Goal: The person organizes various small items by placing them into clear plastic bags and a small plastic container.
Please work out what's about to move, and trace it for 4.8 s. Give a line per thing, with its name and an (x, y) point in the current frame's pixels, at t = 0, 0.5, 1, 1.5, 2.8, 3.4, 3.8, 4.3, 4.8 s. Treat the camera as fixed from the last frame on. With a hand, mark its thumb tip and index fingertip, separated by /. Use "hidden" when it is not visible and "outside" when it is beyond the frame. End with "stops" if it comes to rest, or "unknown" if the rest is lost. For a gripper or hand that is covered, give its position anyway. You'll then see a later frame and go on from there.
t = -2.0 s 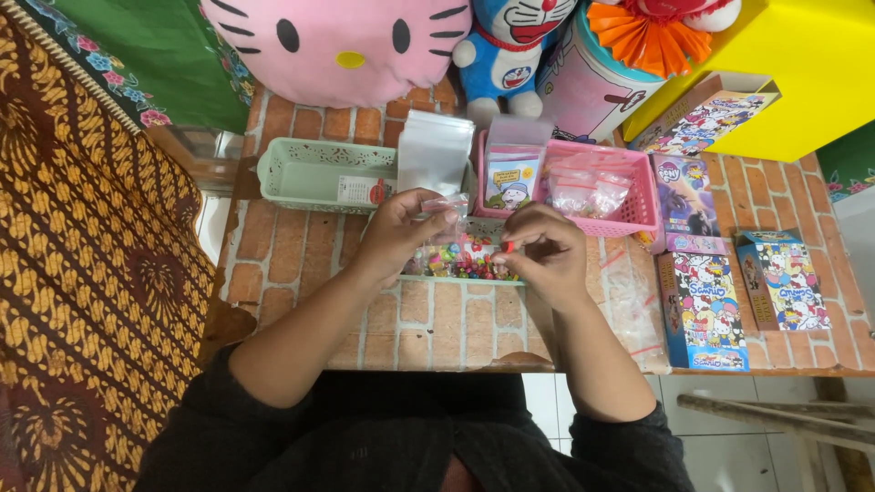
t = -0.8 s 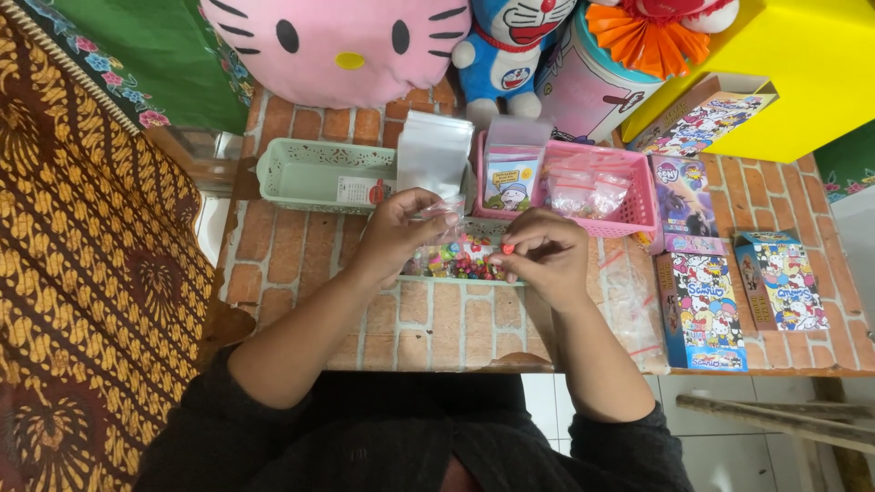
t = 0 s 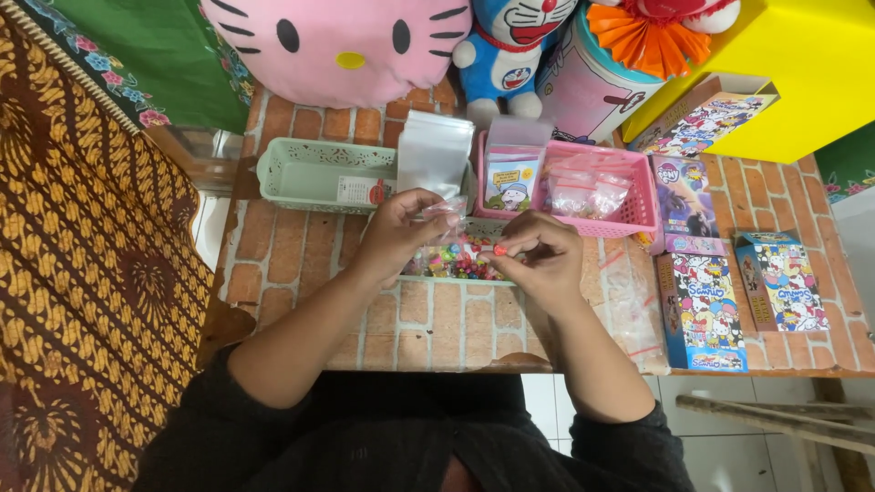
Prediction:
small clear zip bag with beads: (440, 223) (440, 223) (440, 224) (441, 223) (464, 237) (461, 242) (464, 245) (479, 243) (486, 236)
small red-orange bead: (499, 250) (496, 252) (497, 253) (492, 252) (504, 224) (474, 245) (470, 242) hidden hidden
left hand: (457, 218)/(450, 210) (457, 218)/(450, 210) (456, 219)/(450, 210) (455, 218)/(450, 210) (465, 244)/(458, 224) (468, 256)/(463, 233) (469, 255)/(467, 235) (479, 264)/(479, 239) (481, 267)/(487, 244)
right hand: (481, 258)/(497, 248) (480, 257)/(496, 251) (483, 256)/(499, 247) (479, 255)/(487, 246) (503, 236)/(499, 204) (477, 244)/(470, 239) (473, 244)/(476, 243) (493, 229)/(493, 232) (507, 216)/(508, 216)

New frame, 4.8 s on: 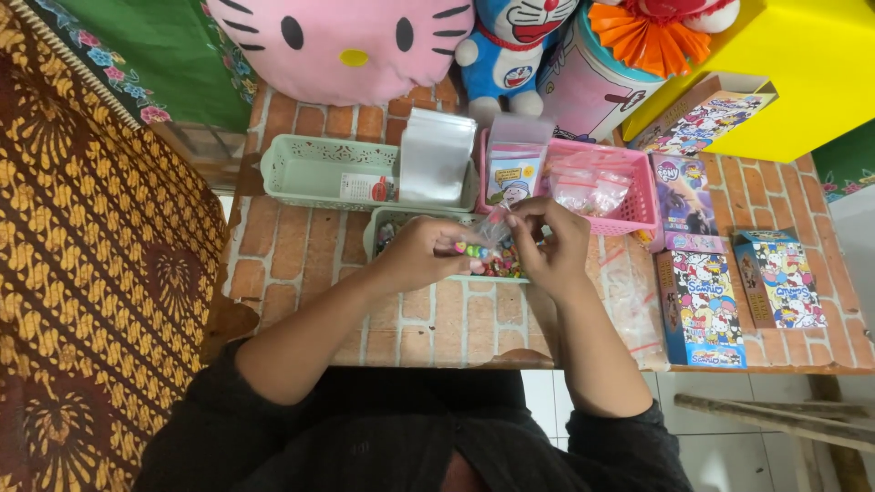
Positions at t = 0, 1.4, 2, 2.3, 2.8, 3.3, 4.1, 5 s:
small clear zip bag with beads: (487, 234) (487, 222) (488, 221) (487, 220) (472, 229) (467, 223) (460, 223) (456, 221)
left hand: (482, 265)/(488, 242) (456, 221)/(472, 217) (458, 219)/(472, 210) (463, 226)/(470, 214) (474, 235)/(485, 216) (464, 231)/(464, 212) stops
right hand: (507, 214)/(509, 213) (518, 209)/(522, 210) (521, 213)/(527, 216) (517, 215)/(524, 217) (483, 236)/(472, 238) (491, 235)/(486, 230) (484, 251)/(478, 247) (514, 220)/(514, 213)

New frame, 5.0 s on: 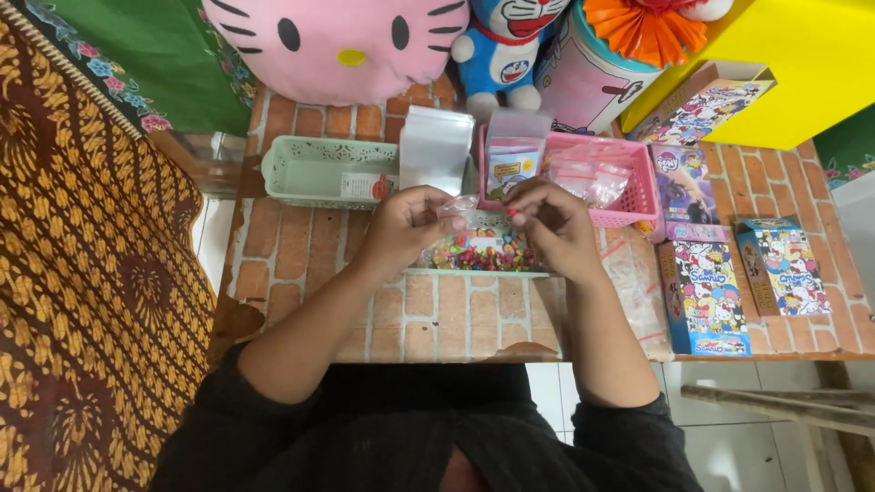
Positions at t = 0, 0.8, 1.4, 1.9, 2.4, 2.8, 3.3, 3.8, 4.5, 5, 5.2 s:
small red bead: (513, 212) (506, 233) (497, 243) (498, 239) (501, 241) (507, 243) (504, 235) (504, 231) (510, 231) (511, 234) (512, 238)
right hand: (512, 216)/(511, 209) (511, 234)/(507, 226) (500, 247)/(499, 233) (503, 245)/(493, 232) (505, 248)/(502, 233) (500, 246)/(503, 238) (500, 247)/(495, 228) (504, 239)/(505, 222) (510, 240)/(513, 224) (506, 246)/(515, 216) (504, 247)/(518, 231)

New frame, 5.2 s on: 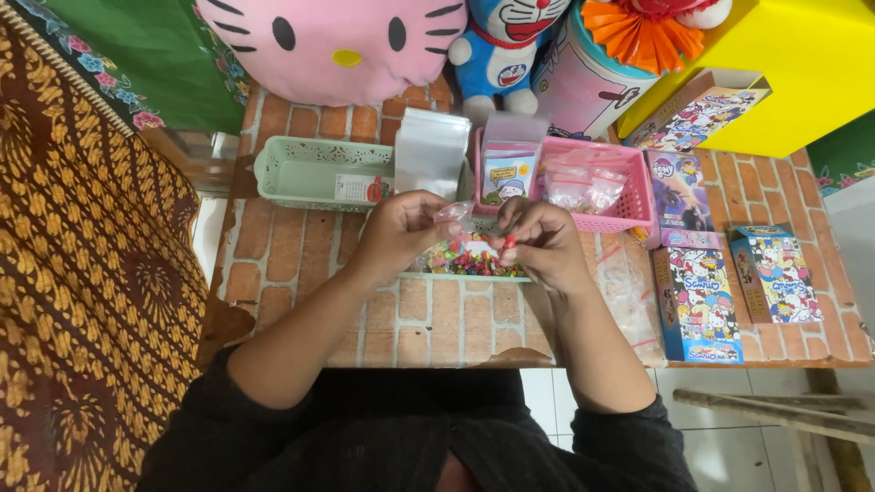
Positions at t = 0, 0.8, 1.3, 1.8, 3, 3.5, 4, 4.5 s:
small clear zip bag with beads: (451, 224) (451, 223) (451, 224) (463, 230) stops
small red bead: (509, 242) (503, 244) (504, 240) (495, 218) hidden hidden hidden hidden
left hand: (460, 233)/(453, 217) (461, 233)/(452, 216) (462, 230)/(456, 217) (465, 239)/(457, 220) (467, 241)/(462, 226) (466, 228)/(471, 219) stops
right hand: (501, 250)/(515, 234) (499, 254)/(516, 236) (501, 252)/(513, 237) (499, 224)/(501, 211) (470, 236)/(467, 227) (472, 226)/(469, 226) (478, 223)/(473, 223) (471, 229)/(475, 232)

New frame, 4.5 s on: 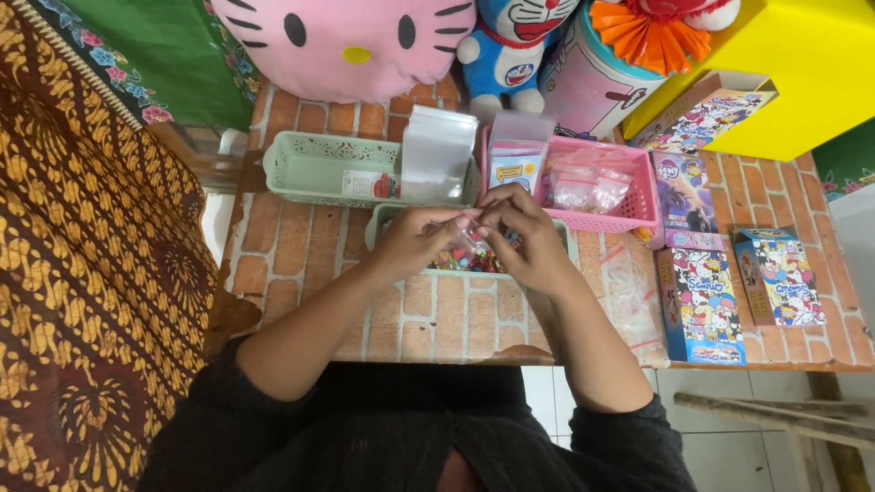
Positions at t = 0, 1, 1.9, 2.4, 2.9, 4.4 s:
small clear zip bag with beads: (470, 234) (472, 224) (475, 202) (484, 191) (503, 192) (477, 214)
left hand: (467, 221)/(473, 212) (461, 251)/(472, 204) (461, 217)/(465, 208) (471, 233)/(469, 208) (461, 220)/(458, 196) (469, 231)/(461, 189)
right hand: (478, 226)/(481, 229) (490, 215)/(500, 218) (483, 227)/(491, 212) (496, 210)/(496, 212) (500, 207)/(505, 214) (474, 232)/(478, 220)

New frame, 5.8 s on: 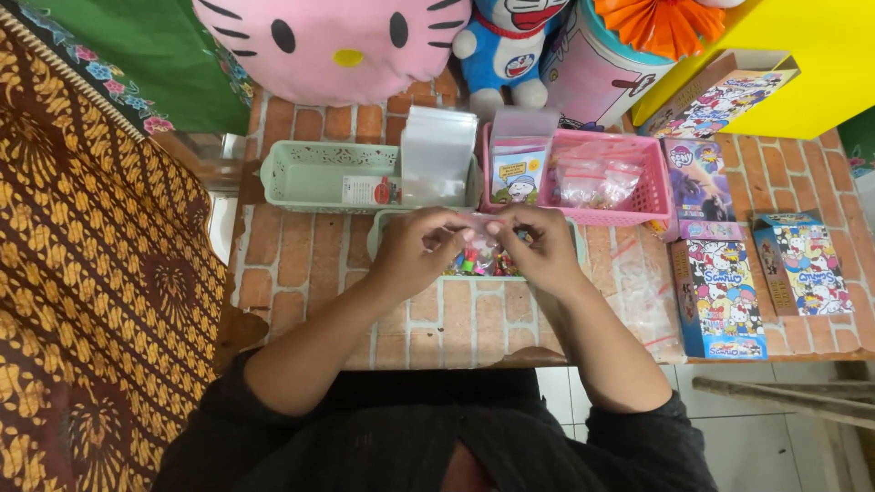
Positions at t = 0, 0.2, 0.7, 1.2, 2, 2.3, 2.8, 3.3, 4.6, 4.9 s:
small clear zip bag with beads: (477, 242) (476, 245) (473, 253) (475, 250) (478, 255) (472, 243) (467, 224) (467, 213) (486, 228) (482, 209)
left hand: (474, 234)/(473, 225) (471, 235)/(469, 226) (468, 238)/(472, 238) (463, 234)/(473, 235) (469, 242)/(474, 237) (456, 227)/(467, 223) (448, 216)/(460, 209) (457, 226)/(459, 213) (475, 242)/(470, 213) (469, 231)/(466, 217)
right hand: (486, 223)/(486, 236) (484, 230)/(485, 243) (475, 237)/(480, 252) (489, 235)/(489, 254) (483, 242)/(492, 251) (471, 262)/(491, 268) (477, 250)/(493, 245) (482, 231)/(491, 235) (481, 232)/(488, 223) (478, 230)/(477, 230)

